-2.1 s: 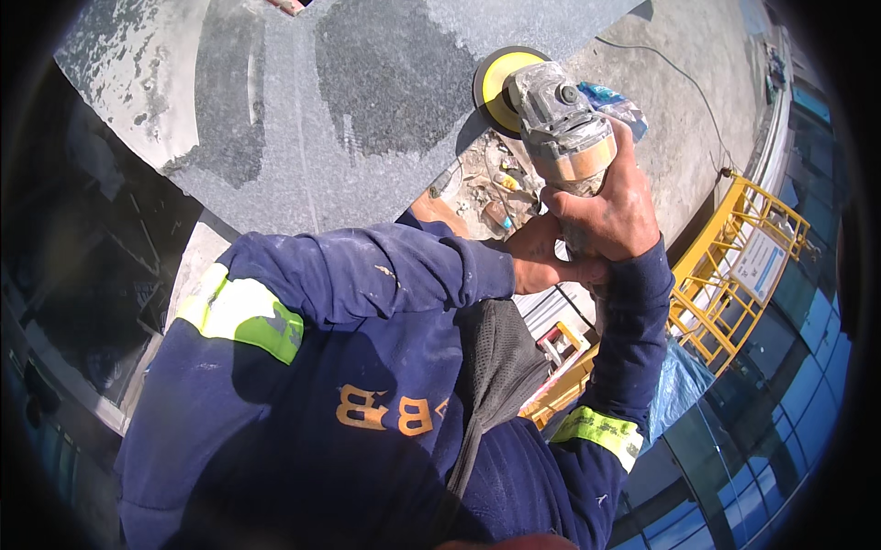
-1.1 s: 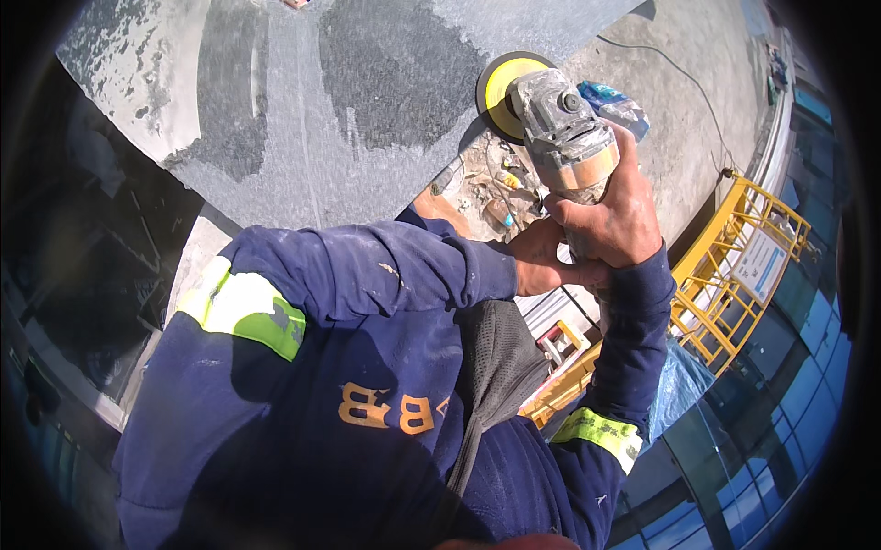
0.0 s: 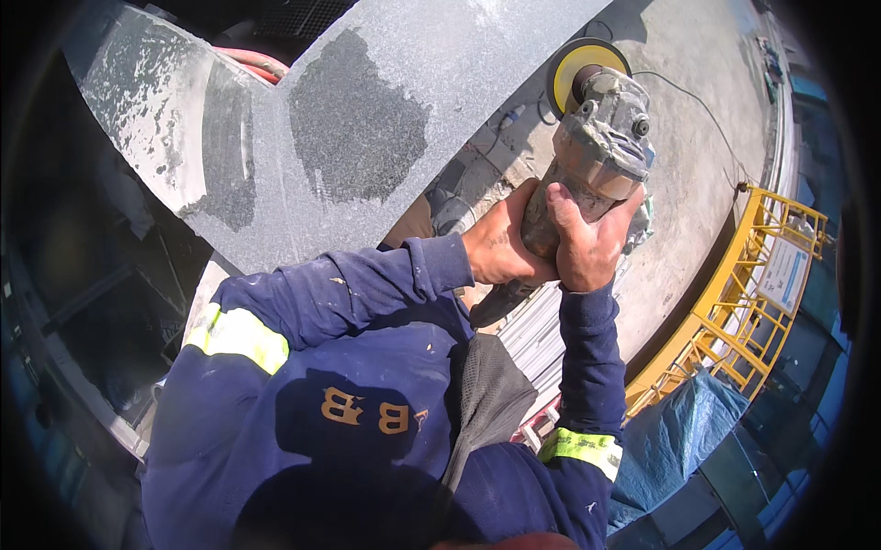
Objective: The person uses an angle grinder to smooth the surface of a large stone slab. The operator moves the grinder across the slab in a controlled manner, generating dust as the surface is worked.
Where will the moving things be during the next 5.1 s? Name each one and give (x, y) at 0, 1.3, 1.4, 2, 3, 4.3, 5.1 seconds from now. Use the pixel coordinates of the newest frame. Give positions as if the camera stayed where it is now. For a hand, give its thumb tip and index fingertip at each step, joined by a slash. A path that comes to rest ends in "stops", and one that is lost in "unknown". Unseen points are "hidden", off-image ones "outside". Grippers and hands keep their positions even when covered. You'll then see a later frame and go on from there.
angle grinder with yellow disc: (585, 183) (525, 140) (528, 141) (594, 175) (260, 390) (277, 418) (385, 470)
left hand: (558, 275)/(566, 192) (539, 233)/(537, 165) (541, 233)/(540, 164) (573, 246)/(582, 177) (304, 394)/(240, 357) (311, 420)/(257, 393) (387, 466)/(352, 455)
right hand: (552, 191)/(615, 157) (542, 274)/(555, 267) (543, 273)/(557, 265) (536, 295)/(549, 286) (525, 329)/(537, 325) (554, 306)/(566, 299) (573, 200)/(579, 189)

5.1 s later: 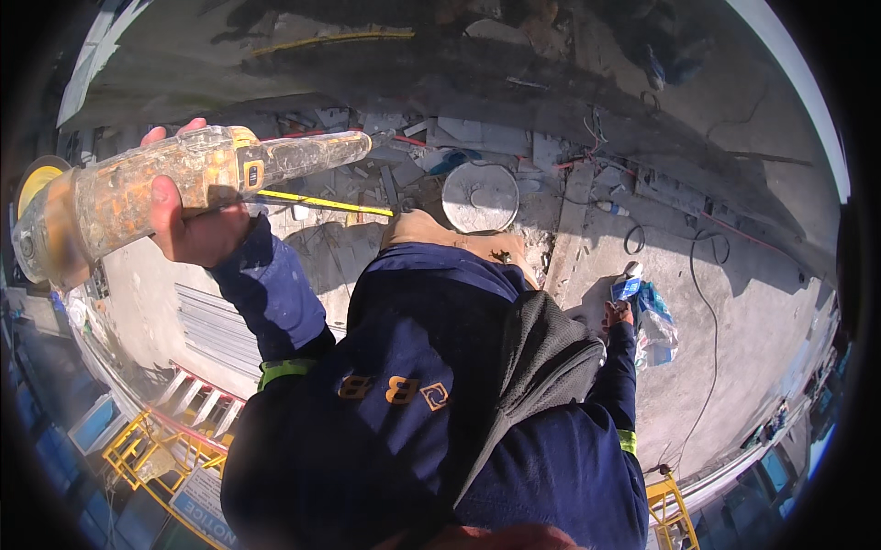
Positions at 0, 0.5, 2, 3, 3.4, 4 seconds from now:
angle grinder with yellow disc: (142, 194) (154, 170) hidden hidden hidden hidden
right hand: (604, 301)/(615, 300) (541, 336)/(552, 336) unknown

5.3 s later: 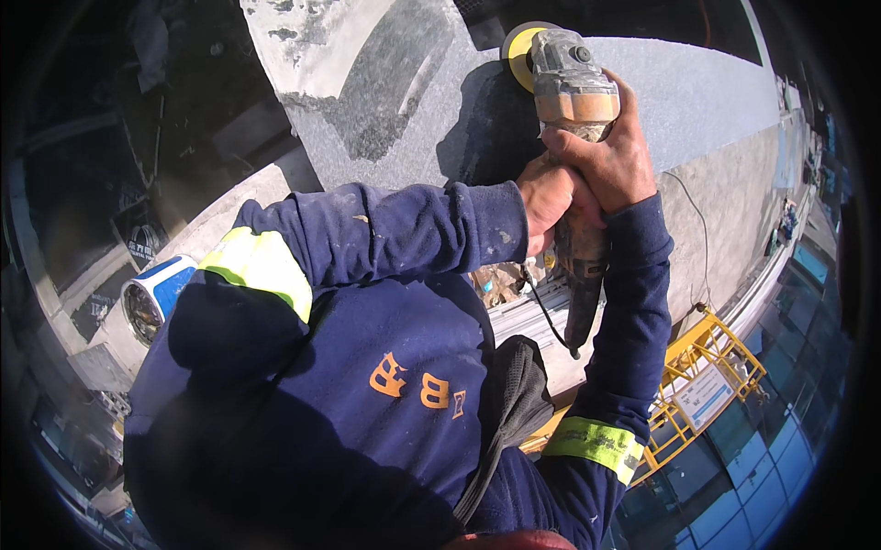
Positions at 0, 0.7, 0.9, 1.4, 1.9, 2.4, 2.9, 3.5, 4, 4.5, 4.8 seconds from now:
angle grinder with yellow disc: (578, 143) (593, 138) (584, 148) (603, 152) (608, 147) (610, 146) (616, 155) (641, 276) (590, 260) (603, 176) (607, 148)
left hand: (595, 207)/(612, 187) (603, 201)/(622, 191) (600, 207)/(619, 188) (618, 226)/(633, 193) (621, 221)/(634, 192) (627, 217)/(637, 192) (620, 234)/(633, 191) (613, 348)/(632, 282) (564, 334)/(582, 301) (603, 236)/(618, 213) (609, 210)/(615, 201)
right hand: (549, 134)/(600, 76) (569, 121)/(624, 80) (560, 135)/(610, 79) (581, 127)/(637, 94) (594, 119)/(647, 91) (596, 116)/(648, 89) (598, 132)/(655, 107) (625, 280)/(669, 247) (571, 256)/(638, 219) (576, 159)/(615, 121) (583, 124)/(589, 101)

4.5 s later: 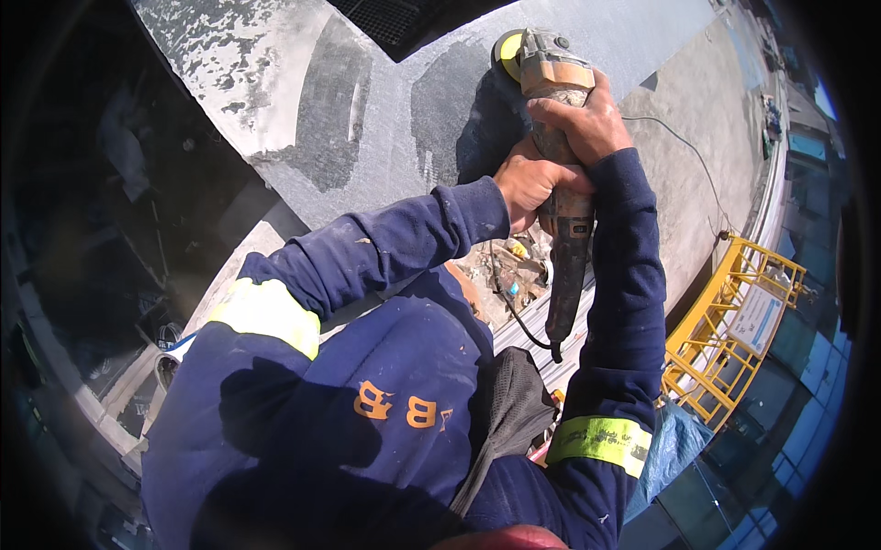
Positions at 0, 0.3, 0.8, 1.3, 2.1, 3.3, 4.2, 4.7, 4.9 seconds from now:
angle grinder with yellow disc: (560, 129) (553, 102) (545, 102) (542, 97) (533, 105) (511, 122) (548, 103) (540, 104) (533, 106)
left hand: (581, 185)/(589, 158) (577, 159)/(582, 149) (573, 152)/(579, 126) (564, 136)/(576, 127) (567, 164)/(568, 132) (542, 167)/(544, 135) (576, 152)/(588, 143) (574, 164)/(573, 132) (568, 164)/(567, 132)
right hand: (529, 125)/(553, 76) (522, 90)/(521, 67) (520, 91)/(568, 51) (518, 88)/(545, 47) (503, 94)/(551, 45) (484, 122)/(520, 49) (528, 99)/(559, 54) (514, 93)/(555, 46) (507, 103)/(546, 48)

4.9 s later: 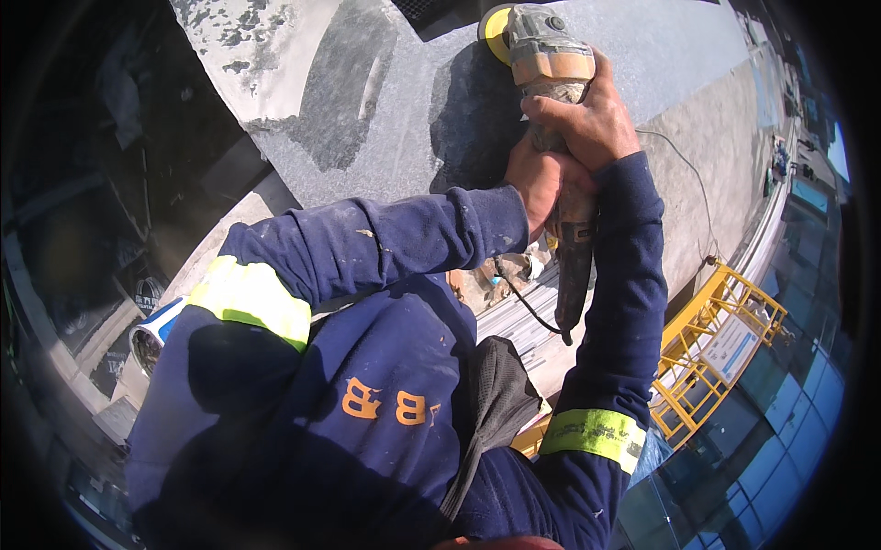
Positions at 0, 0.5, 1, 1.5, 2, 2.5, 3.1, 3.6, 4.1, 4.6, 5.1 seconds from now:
angle grinder with yellow disc: (556, 111) (570, 118) (579, 117) (556, 120) (559, 116) (551, 110) (558, 124) (549, 122) (541, 125) (544, 115) (536, 126)
left hand: (583, 179)/(586, 144) (591, 166)/(602, 161) (588, 171)/(602, 167) (575, 170)/(587, 161) (581, 181)/(586, 156) (568, 160)/(581, 155) (578, 185)/(587, 173) (573, 192)/(577, 157) (571, 189)/(578, 162) (568, 187)/(575, 152) (563, 206)/(563, 156)
right hand: (531, 104)/(580, 54) (548, 100)/(598, 63) (554, 99)/(614, 64) (531, 112)/(584, 62) (534, 103)/(592, 55) (523, 98)/(575, 51) (533, 109)/(588, 59) (522, 117)/(574, 55) (519, 113)/(571, 53) (517, 107)/(573, 48) (508, 124)/(562, 54)

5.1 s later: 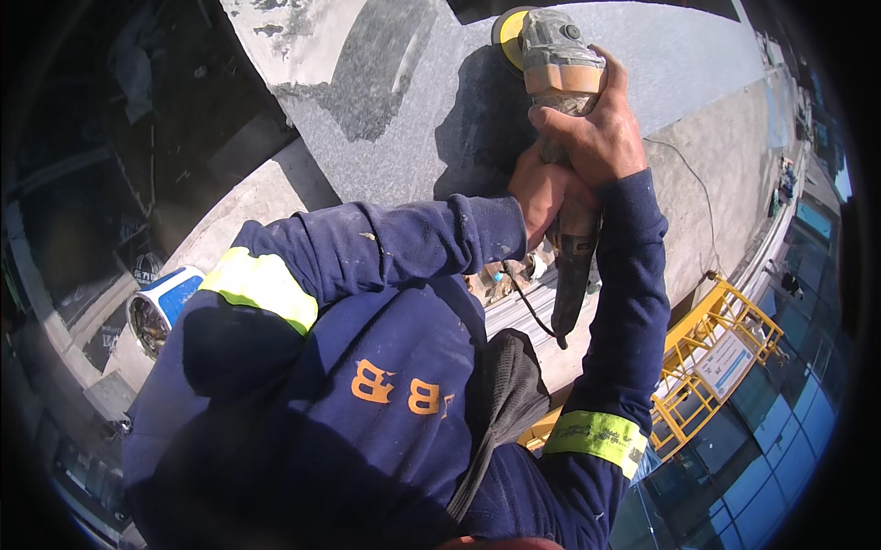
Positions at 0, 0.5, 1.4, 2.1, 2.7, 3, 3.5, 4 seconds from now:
angle grinder with yellow disc: (564, 118) (572, 119) (603, 127) (599, 119) (604, 114) (572, 120) (580, 116) (552, 129)
left hand: (586, 197)/(588, 150) (589, 197)/(593, 153) (617, 185)/(625, 175) (615, 165)/(622, 165) (611, 166)/(619, 164) (590, 190)/(595, 148) (594, 185)/(601, 158) (572, 196)/(579, 162)
right hand: (538, 113)/(593, 52) (542, 112)/(598, 51) (585, 106)/(632, 76) (577, 102)/(624, 64) (579, 98)/(632, 61) (550, 109)/(606, 60) (557, 102)/(611, 59) (529, 125)/(587, 64)

